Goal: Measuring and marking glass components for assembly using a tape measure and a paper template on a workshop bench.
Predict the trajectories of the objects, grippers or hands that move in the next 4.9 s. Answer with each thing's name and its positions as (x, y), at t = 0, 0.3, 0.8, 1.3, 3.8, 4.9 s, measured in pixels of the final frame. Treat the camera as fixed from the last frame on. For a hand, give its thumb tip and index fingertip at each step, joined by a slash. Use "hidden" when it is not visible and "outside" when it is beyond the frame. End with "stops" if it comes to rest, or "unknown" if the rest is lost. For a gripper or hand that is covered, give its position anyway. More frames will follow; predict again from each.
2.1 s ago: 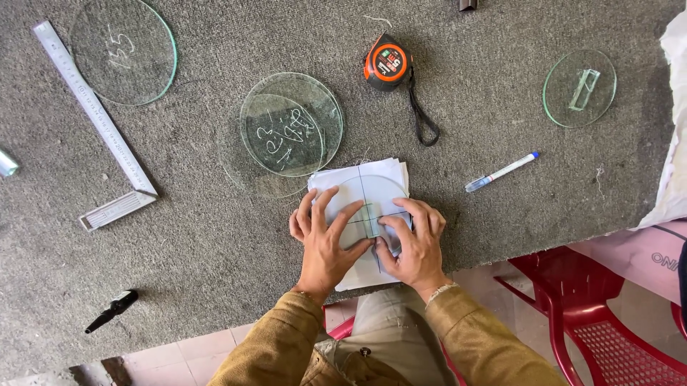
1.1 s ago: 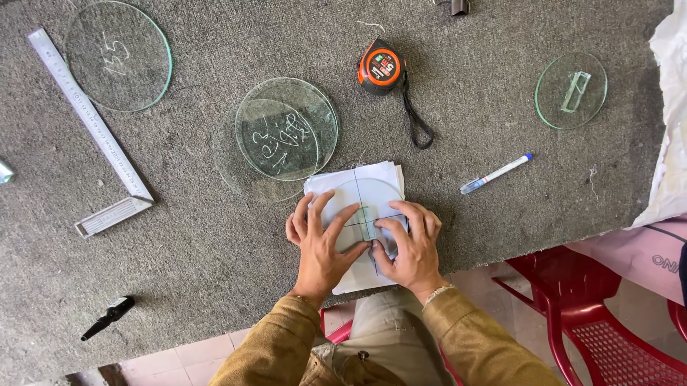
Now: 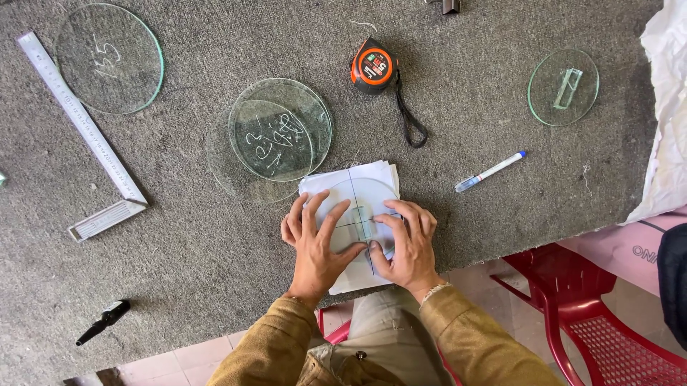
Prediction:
orange and black tape measure: (372, 68) (372, 68) (372, 68) (372, 68) outside outside
left hand: (366, 245)/(347, 203) (365, 245)/(349, 206) (335, 245)/(305, 207) (301, 291)/(259, 238) outside outside
right hand: (373, 242)/(376, 220) (374, 242)/(376, 221) (396, 236)/(393, 215) (431, 249)/(437, 229) outside outside

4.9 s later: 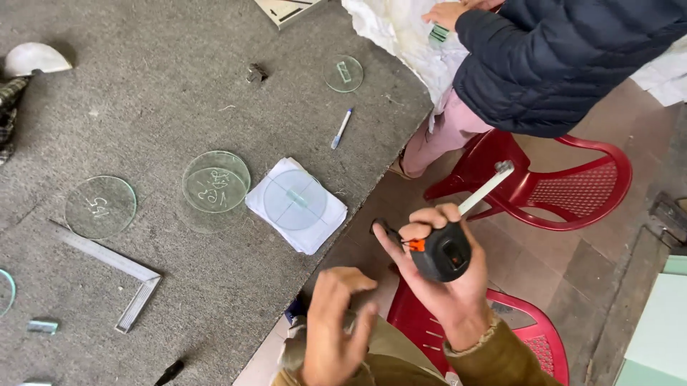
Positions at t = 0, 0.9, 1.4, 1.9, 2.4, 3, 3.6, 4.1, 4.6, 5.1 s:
orange and black tape measure: (440, 252) (469, 322) (430, 287) (388, 265) (364, 244) (359, 274) (387, 276) (384, 272) (381, 268) (380, 267)
left hand: (371, 299)/(371, 282) (412, 384)/(423, 348) (373, 345)/(374, 311) (302, 288)/(294, 268) (322, 244)/(311, 224) (305, 236)/(308, 228) (321, 240)/(312, 223) stops
right hand: (450, 220)/(454, 228) (511, 290)/(510, 305) (452, 257)/(434, 272) (377, 251)/(377, 257) (348, 232)/(352, 237) (342, 259)/(345, 265) (374, 260)/(373, 260) (368, 258)/(369, 257) stops

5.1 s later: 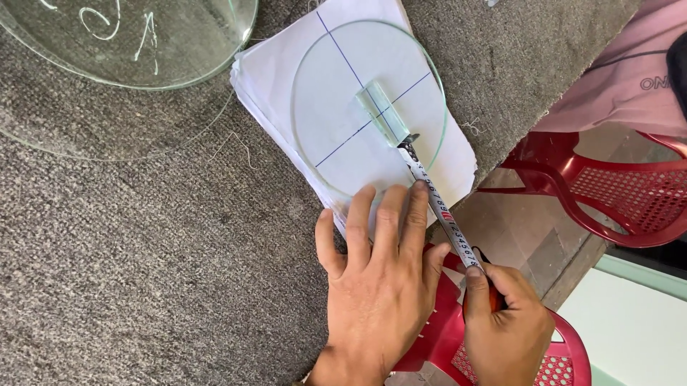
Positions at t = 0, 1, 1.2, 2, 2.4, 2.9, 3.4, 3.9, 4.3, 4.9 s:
orange and black tape measure: (486, 293) (485, 294) (487, 293) (488, 292) (488, 291) (489, 291) (490, 291) (490, 291) (501, 304) outside
left hand: (445, 241)/(419, 187) (428, 234)/(418, 189) (428, 233)/(416, 187) (428, 231)/(418, 187) (429, 231)/(419, 186) (429, 229)/(420, 186) (429, 229)/(422, 185) (429, 229)/(422, 185) (427, 236)/(428, 198) (390, 229)/(368, 227)
right hand: (477, 272)/(470, 266) (477, 272)/(470, 265) (477, 271)/(469, 267) (477, 271)/(470, 267) (477, 270)/(470, 267) (477, 269)/(470, 268) (478, 269)/(471, 265) (478, 270)/(472, 267) (493, 275)/(485, 265) outside

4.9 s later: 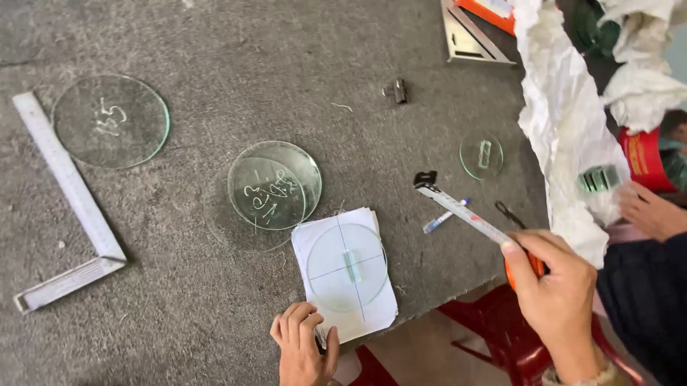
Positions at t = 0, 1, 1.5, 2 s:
orange and black tape measure: (524, 265) (388, 120) (369, 116) (354, 109)
left hand: (332, 327)/(322, 322) (378, 266)/(354, 278) (370, 271)/(363, 278) (369, 271)/(363, 276)
right hand: (507, 245)/(504, 242) (372, 125)/(373, 128) (352, 128)/(354, 128) (338, 124)/(341, 124)

